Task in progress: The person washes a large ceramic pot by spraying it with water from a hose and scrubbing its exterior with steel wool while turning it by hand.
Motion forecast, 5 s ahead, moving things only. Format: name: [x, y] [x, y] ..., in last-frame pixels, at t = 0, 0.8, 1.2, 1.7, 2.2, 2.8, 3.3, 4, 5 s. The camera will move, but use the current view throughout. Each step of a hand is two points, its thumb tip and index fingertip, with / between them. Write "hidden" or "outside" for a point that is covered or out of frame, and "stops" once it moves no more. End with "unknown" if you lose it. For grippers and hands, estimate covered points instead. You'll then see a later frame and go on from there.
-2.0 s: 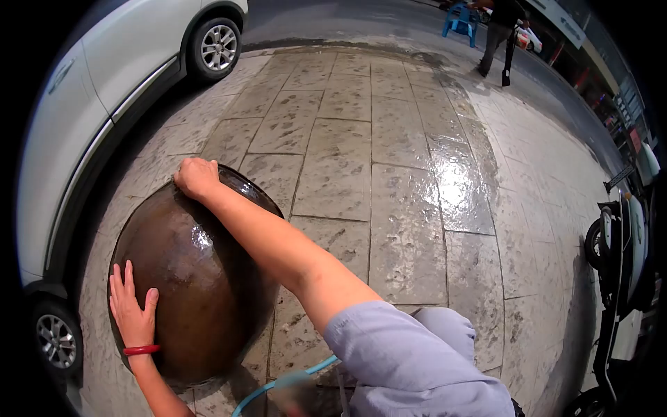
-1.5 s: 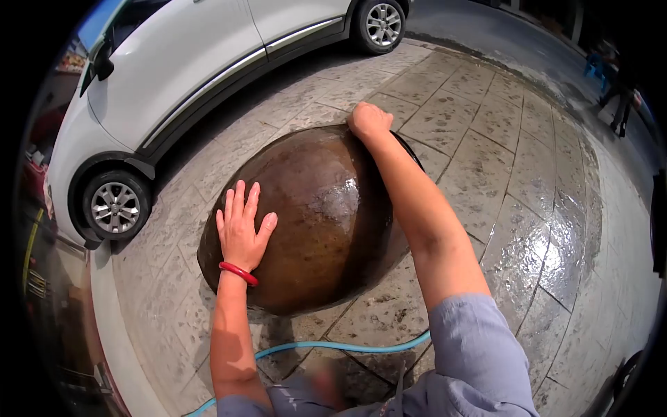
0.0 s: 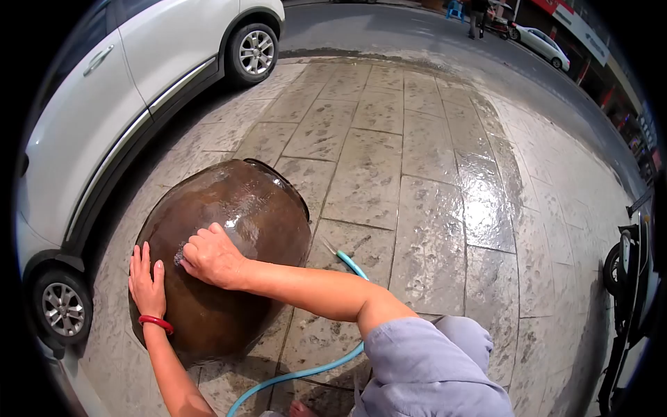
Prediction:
large brown ceramic pot: [221, 259] [219, 257] [221, 257] [218, 257] [218, 258] [218, 257] [219, 256] [222, 249] [225, 243]
steel wool scrubber: [183, 256] [265, 193] [265, 192] [266, 192] [266, 192] [266, 192] [266, 192] [281, 193] [269, 174]
left hand: [157, 263]/[144, 244] [152, 258]/[141, 240] [150, 255]/[140, 239] [152, 258]/[141, 241] [152, 257]/[141, 240] [152, 256]/[139, 239] [162, 245]/[142, 231] [156, 239]/[143, 226] [156, 235]/[148, 219]
right hand: [190, 252]/[202, 251] [267, 189]/[275, 195] [269, 187]/[275, 193] [268, 187]/[274, 193] [269, 187]/[275, 192] [269, 185]/[274, 190] [269, 186]/[274, 192] [275, 184]/[278, 183] [274, 181]/[278, 175]

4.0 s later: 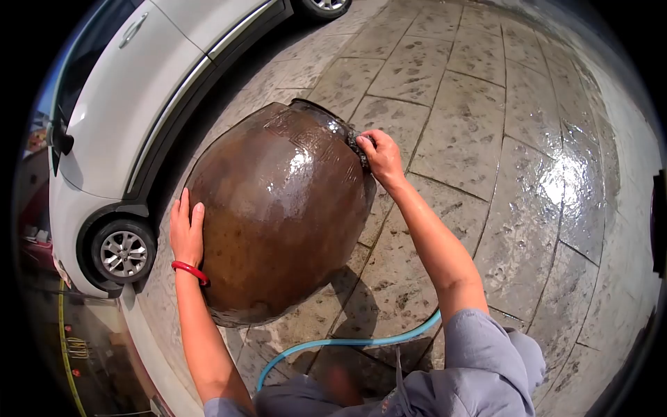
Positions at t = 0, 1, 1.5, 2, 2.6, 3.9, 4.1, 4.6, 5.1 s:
large brown ceramic pot: [279, 211] [286, 202] [284, 206] [278, 208] [278, 208] [266, 218] [269, 226] [301, 263] [277, 261]
steel wool scrubber: [359, 145] [344, 120] [373, 191] [374, 191] [369, 195] hidden hidden hidden [370, 146]
left hand: [197, 205]/[185, 190] [198, 200]/[189, 182] [193, 205]/[185, 187] [185, 205]/[179, 189] [187, 202]/[181, 188] [197, 307]/[203, 297] [200, 313]/[206, 302] [216, 350]/[225, 339] [209, 328]/[186, 315]
right hand: [352, 133]/[356, 132] [350, 129]/[356, 121] [372, 187]/[372, 185] [369, 179]/[369, 177] [370, 182]/[367, 184] [381, 150]/[371, 155] [392, 165]/[383, 169] [426, 170]/[420, 180] [373, 134]/[375, 143]

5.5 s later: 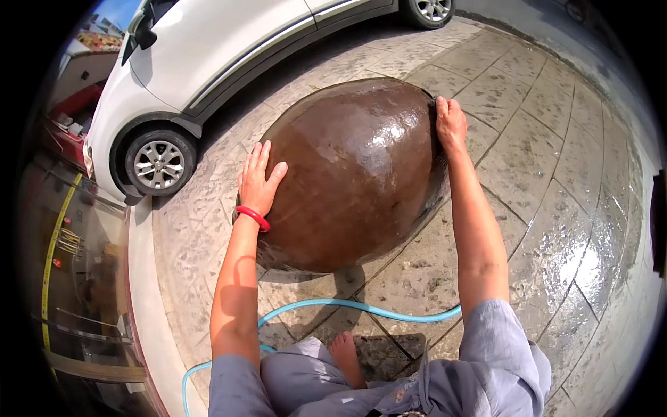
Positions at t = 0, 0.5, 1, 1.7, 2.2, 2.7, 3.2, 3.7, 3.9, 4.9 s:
large brown ceramic pot: [342, 173] [353, 171] [359, 172] [358, 166] [357, 167] [344, 167] [362, 162] [374, 161] stops
steel wool scrubber: [435, 107] [418, 106] [404, 142] [439, 118] [449, 151] [426, 120] [437, 132] [443, 135] [407, 83] [394, 79]
left hand: [284, 166]/[265, 142] [280, 165]/[268, 143] [284, 159]/[272, 138] [278, 158]/[269, 138] [272, 159]/[265, 140] [255, 166]/[249, 151] [311, 107]/[300, 96] [328, 114]/[315, 94] [331, 111]/[318, 93] [319, 122]/[309, 101]
right hand: [438, 98]/[440, 106] [396, 110]/[405, 110] [404, 148]/[413, 146] [432, 113]/[436, 115] [446, 145]/[445, 147] [427, 120]/[425, 124] [434, 126]/[434, 127] [444, 138]/[443, 132] [413, 91]/[415, 92] [398, 84]/[396, 86]

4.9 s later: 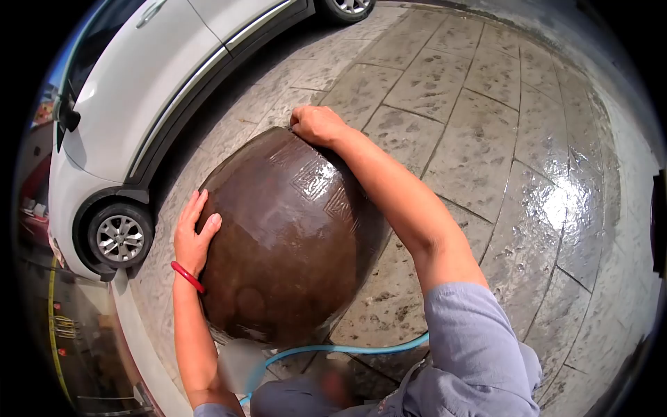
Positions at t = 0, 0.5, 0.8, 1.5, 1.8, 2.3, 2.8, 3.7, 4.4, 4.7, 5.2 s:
large brown ceramic pot: [290, 236] [291, 236] [293, 231] [291, 235] [287, 231] [273, 226] [270, 225] [269, 224] stops
steel wool scrubber: [295, 122] [306, 128] [382, 195] [380, 203] [382, 202] [354, 195] [329, 190] [342, 156] [277, 148] [270, 150] [330, 185]
left hand: [218, 219]/[204, 192] [216, 215]/[204, 190] [207, 209]/[200, 188] [203, 205]/[198, 188] [200, 189]/[195, 178] [202, 219]/[186, 199] [201, 219]/[185, 200] [202, 222]/[185, 203] [202, 228]/[183, 208] unknown
right hand: [299, 129]/[300, 129] [314, 141]/[314, 137] [376, 202]/[375, 196] [380, 200]/[375, 199] [388, 199]/[381, 193] [345, 204]/[347, 203] [335, 195]/[336, 193] [335, 159]/[334, 159] [282, 154]/[283, 151] [277, 158]/[279, 155] [328, 195]/[329, 193]

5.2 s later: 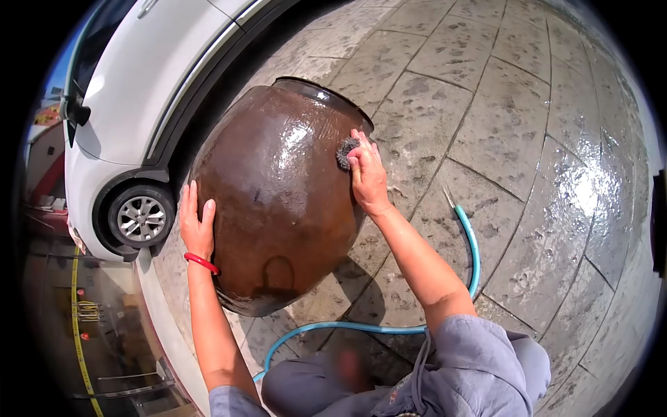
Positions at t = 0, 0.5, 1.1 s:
steel wool scrubber: [347, 153] [381, 154] [409, 188]
right hand: [344, 163]/[346, 162] [375, 158]/[375, 159] [414, 188]/[413, 186]

